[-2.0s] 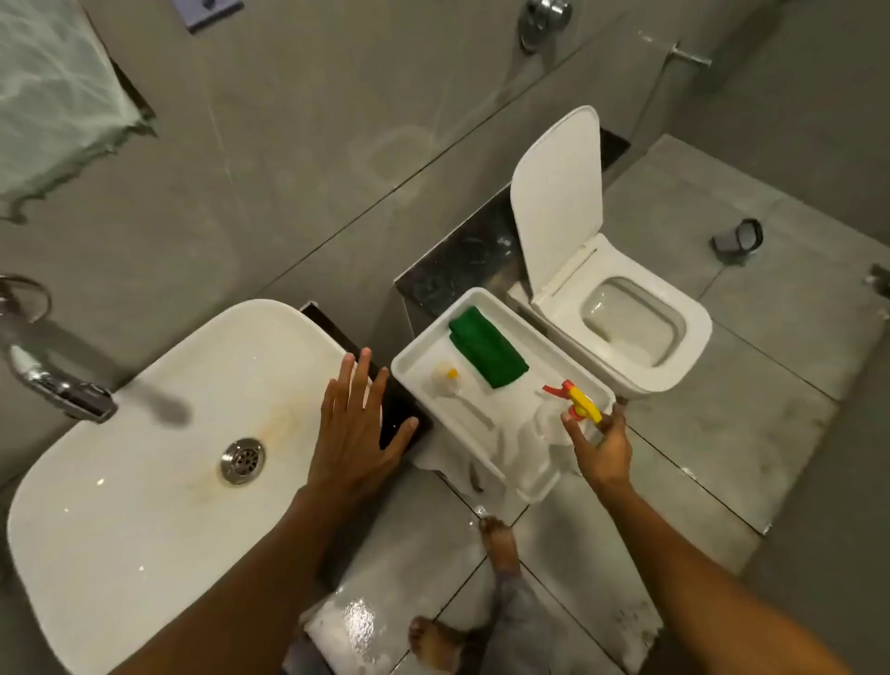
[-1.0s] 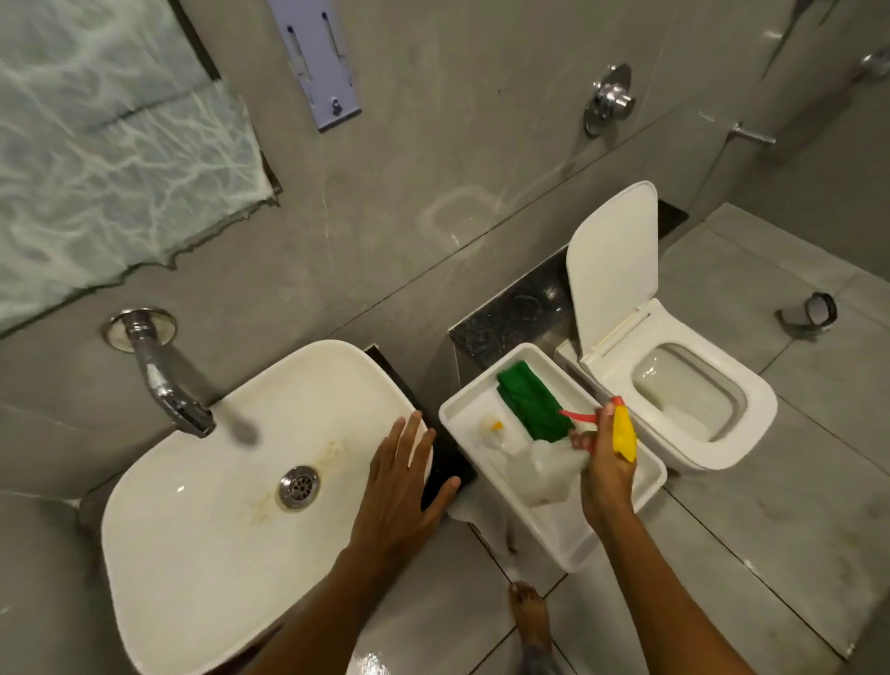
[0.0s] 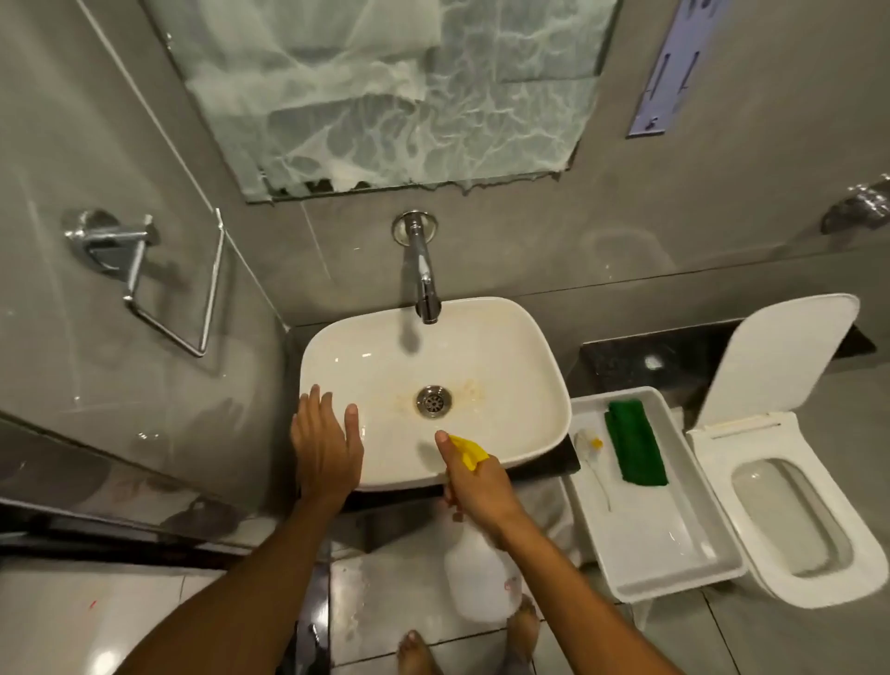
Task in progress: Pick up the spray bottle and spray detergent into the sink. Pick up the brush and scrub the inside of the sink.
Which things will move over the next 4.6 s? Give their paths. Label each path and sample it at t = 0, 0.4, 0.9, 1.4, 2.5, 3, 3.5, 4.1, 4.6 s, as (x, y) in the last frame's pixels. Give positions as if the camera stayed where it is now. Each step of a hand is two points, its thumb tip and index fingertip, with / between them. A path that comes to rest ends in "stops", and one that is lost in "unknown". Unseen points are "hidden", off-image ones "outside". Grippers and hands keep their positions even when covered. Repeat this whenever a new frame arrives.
spray bottle with yellow and red trigger: (478, 546) (459, 547) (486, 536) (495, 570) (499, 555) hidden hidden hidden hidden
right hand: (442, 433)/(435, 467) (442, 434)/(430, 456) (494, 430)/(478, 454) (505, 461)/(492, 473) (517, 453)/(504, 459) unknown

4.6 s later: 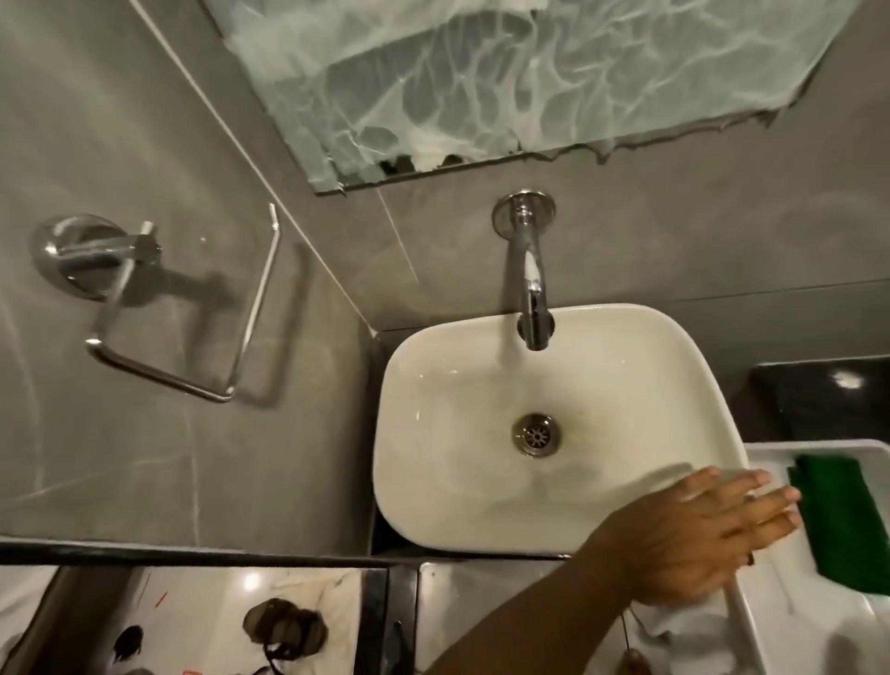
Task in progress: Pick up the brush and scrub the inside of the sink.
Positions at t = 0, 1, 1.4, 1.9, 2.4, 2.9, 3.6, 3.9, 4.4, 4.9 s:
white scrub brush with yellow tip: (772, 557) (772, 557) (778, 553) (806, 560) (712, 432) (552, 454) (494, 452) (596, 428) (541, 465) (568, 386)

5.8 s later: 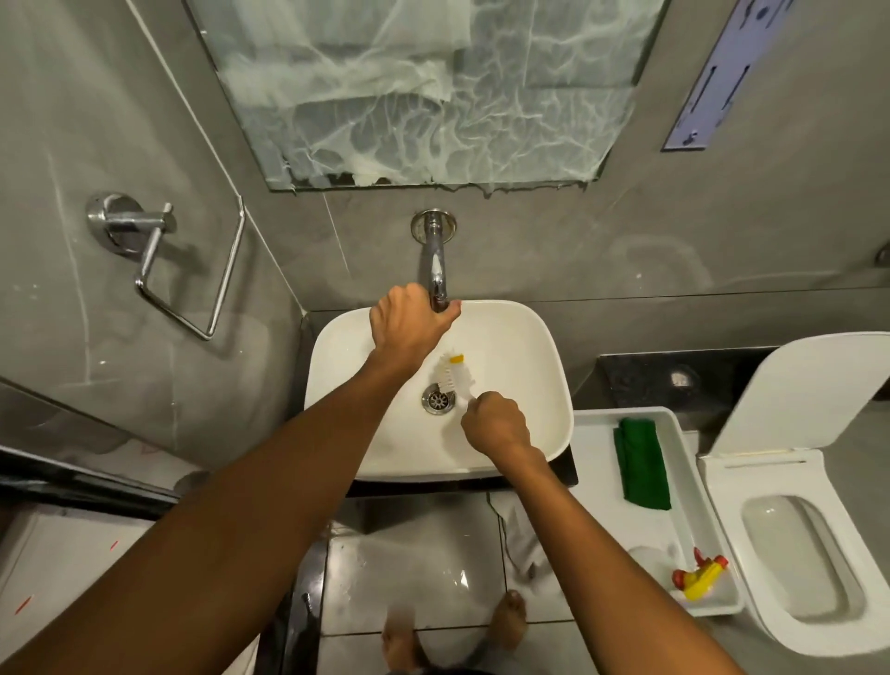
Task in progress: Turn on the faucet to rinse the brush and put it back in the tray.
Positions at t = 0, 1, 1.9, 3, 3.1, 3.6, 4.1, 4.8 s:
white scrub brush with yellow tip: (463, 390) (450, 392) (464, 383) (452, 402) (456, 400) (527, 407) (624, 460) (593, 470)
left hand: (457, 301)/(430, 321) (447, 310)/(425, 323) (445, 310)/(442, 306) (454, 303)/(424, 309) (457, 304)/(425, 310) (485, 367)/(472, 399) (620, 437)/(598, 395) (606, 427)/(592, 403)
right hand: (475, 402)/(478, 415) (469, 407)/(464, 407) (476, 399)/(459, 396) (466, 411)/(461, 415) (469, 410)/(467, 408) (541, 428)/(537, 416) (634, 474)/(628, 469) (599, 481)/(603, 477)

